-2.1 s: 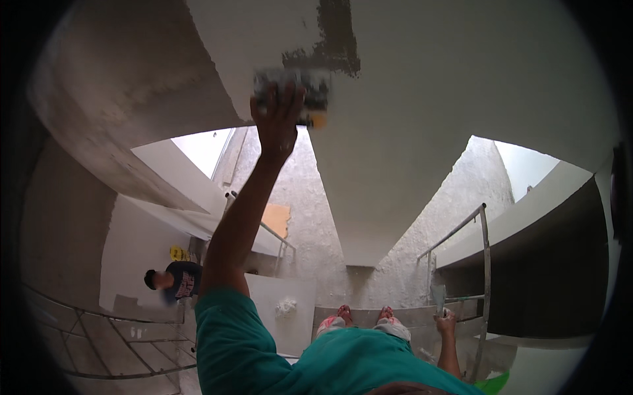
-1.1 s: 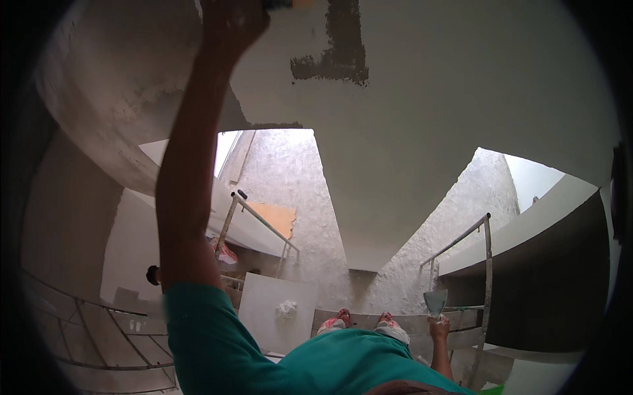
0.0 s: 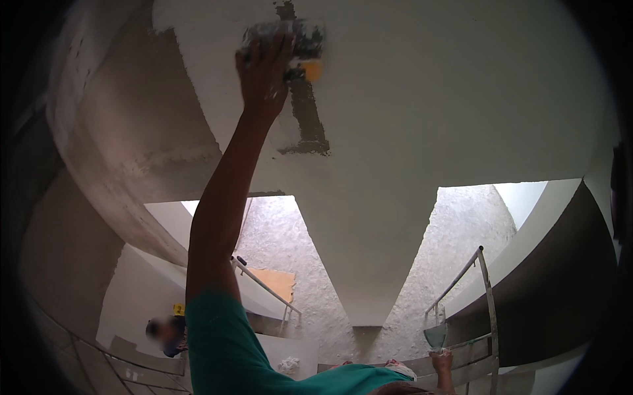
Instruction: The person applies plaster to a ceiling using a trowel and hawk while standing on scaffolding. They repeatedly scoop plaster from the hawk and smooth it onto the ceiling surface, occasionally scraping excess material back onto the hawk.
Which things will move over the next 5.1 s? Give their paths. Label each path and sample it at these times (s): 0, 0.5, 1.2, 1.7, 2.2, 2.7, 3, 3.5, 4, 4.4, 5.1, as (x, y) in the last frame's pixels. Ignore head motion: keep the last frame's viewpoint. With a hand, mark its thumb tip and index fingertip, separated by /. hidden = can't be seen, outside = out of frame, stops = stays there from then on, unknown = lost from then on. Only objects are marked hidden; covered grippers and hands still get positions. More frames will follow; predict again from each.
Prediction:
wide plastering blade with yellow and black grip: (285, 50) (293, 111) (304, 182) (300, 141) (297, 88) (305, 180) (308, 151) (315, 97) (316, 198) (224, 21) (284, 163)
small metal putty knife: (436, 339) (436, 336) (440, 333) (436, 334) (446, 331) (450, 336) (435, 331) (447, 336) (455, 336) (440, 331) (450, 336)
left hand: (275, 62)/(295, 32) outside (298, 195)/(309, 172) outside (281, 109)/(300, 77) (296, 190)/(308, 161) outside (289, 99)/(307, 67) (307, 214)/(314, 189) (213, 41)/(221, 8) (282, 180)/(287, 152)
right hand: (432, 354)/(438, 353) (433, 351)/(438, 350) (435, 350)/(440, 349) (432, 350)/(435, 349) (442, 346)/(446, 345) (444, 352)/(448, 353) (435, 347)/(438, 348) (443, 351)/(446, 351) (449, 352)/(452, 353) (437, 346)/(441, 348) (446, 350)/(450, 353)

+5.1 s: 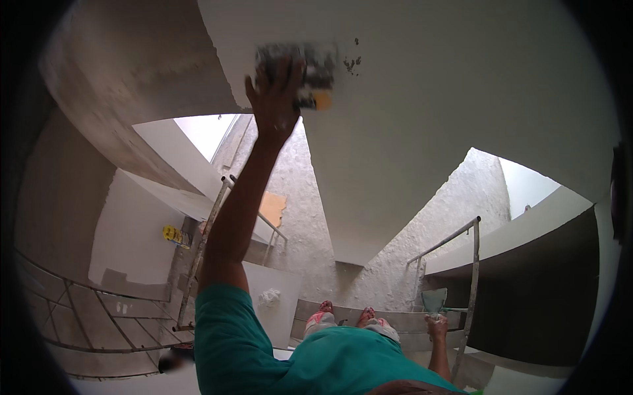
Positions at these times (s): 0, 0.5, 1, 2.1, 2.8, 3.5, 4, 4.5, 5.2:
wide plastering blade with yellow and black grip: (296, 74) outside outside (337, 109) (333, 118) (330, 128) outside outside (278, 7)
left hand: (289, 94)/(302, 61) (269, 1)/outside outside (328, 127)/(346, 101) unknown

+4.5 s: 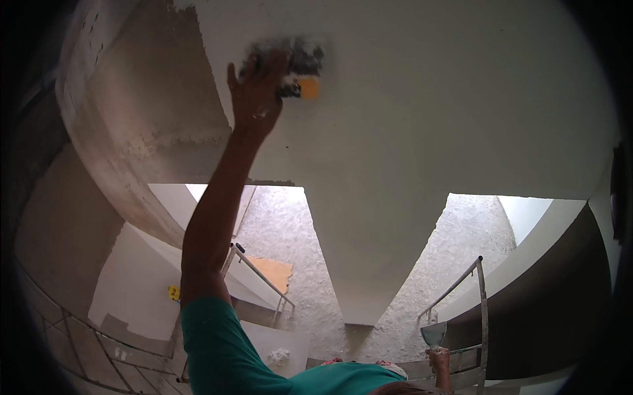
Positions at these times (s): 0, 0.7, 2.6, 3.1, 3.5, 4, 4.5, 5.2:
wide plastering blade with yellow and black grip: (286, 67) (277, 97) (293, 165) (285, 142) (279, 124) (302, 235) (302, 302) (320, 311)
small metal putty knife: (433, 336) (439, 342) (434, 341) (426, 346) (432, 342) (427, 327) (356, 297) (349, 289)
left hand: (265, 88)/(288, 54) (257, 103)/(277, 73) (280, 179)/(294, 153) (210, 20)/outside (268, 143)/(278, 113) (310, 260)/(305, 244) (318, 323)/(312, 309) (316, 324)/(315, 307)
right hand: (428, 351)/(430, 354) (433, 356)/(436, 360) (429, 355)/(432, 359) (421, 359)/(424, 364) (426, 356)/(430, 361) (422, 344)/(427, 349) (367, 318)/(376, 311) (350, 303)/(350, 288)

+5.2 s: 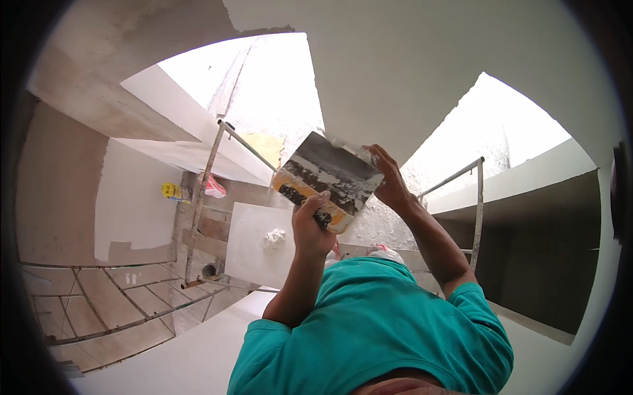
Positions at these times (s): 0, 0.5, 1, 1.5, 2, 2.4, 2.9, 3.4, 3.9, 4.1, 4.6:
wide plastering blade with yellow and black grip: (327, 180) outside hidden hidden outside (321, 46) (160, 97) (271, 257) (263, 178) (275, 205) (271, 177)
small metal putty knife: (360, 155) (405, 190) (420, 242) (422, 225) (427, 233) (432, 236) (422, 264) (425, 235) (429, 290) (419, 295) (415, 255)
left hand: (323, 197)/(320, 174) (279, 0)/outside unknown
right hand: (360, 173)/(362, 153) (404, 207)/(411, 204) (410, 256)/(414, 257) (415, 244)/(419, 243) (421, 251)/(425, 250) (426, 252)/(428, 252) (415, 275)/(418, 280) (420, 250)/(423, 257) (419, 302)/(421, 308) (412, 304)/(414, 311) (408, 269)/(412, 275)

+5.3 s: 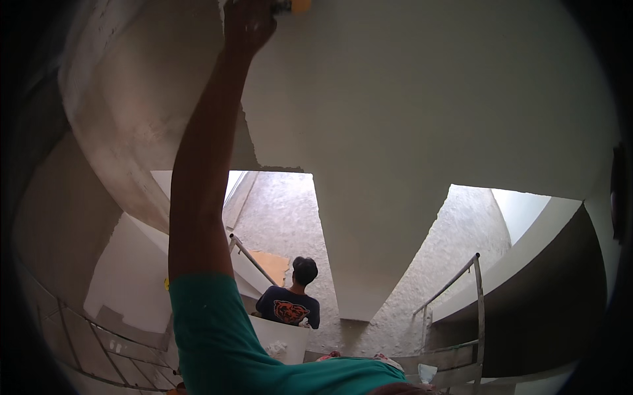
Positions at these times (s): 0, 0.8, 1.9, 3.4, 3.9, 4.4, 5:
wide plastering blade with yellow and black grip: (285, 5) hidden hidden hidden (311, 140) (315, 348) (273, 388)
small metal putty knife: (426, 374) (427, 378) (428, 365) (434, 359) (436, 344) (421, 316) (344, 341)
left hand: (262, 9)/outside (295, 20)/outside outside outside (304, 151)/(315, 128) (314, 354)/(311, 344) outside/(272, 391)
right hand: (411, 377)/(414, 380) (413, 390)/(415, 393) (418, 377)/(418, 381) (425, 370)/(427, 374) (428, 357)/(430, 362) (422, 331)/(428, 334) (358, 350)/(363, 347)

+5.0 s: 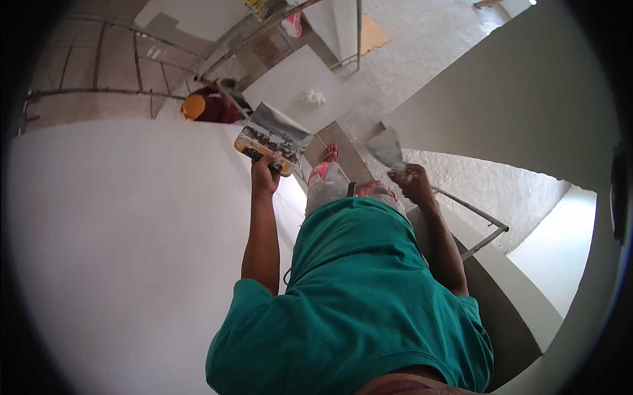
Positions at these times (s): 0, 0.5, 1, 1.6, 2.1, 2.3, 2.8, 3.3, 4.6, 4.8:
wide plastering blade with yellow and black grip: (274, 139) (302, 79) (300, 85) (287, 100) (283, 101) (275, 91) (297, 101) (310, 108) (298, 90) (300, 95)
small metal putty knife: (388, 152) (354, 98) (349, 75) (334, 80) (338, 90) (362, 87) (335, 91) (322, 109) (328, 115) (336, 123)
left hand: (275, 156)/(270, 142) (300, 106)/(296, 83) (292, 96)/(298, 81) (276, 106)/(284, 99) (268, 120)/(275, 110) (277, 104)/(272, 93) (289, 114)/(291, 92) (307, 125)/(303, 109) (298, 99)/(296, 91) (299, 105)/(297, 101)
right hand: (389, 174)/(396, 176) (353, 128)/(370, 126) (344, 100)/(352, 101) (336, 104)/(342, 88) (357, 106)/(350, 80) (370, 115)/(370, 105) (351, 115)/(355, 110) (321, 117)/(323, 112) (328, 125)/(333, 126) (337, 134)/(341, 134)

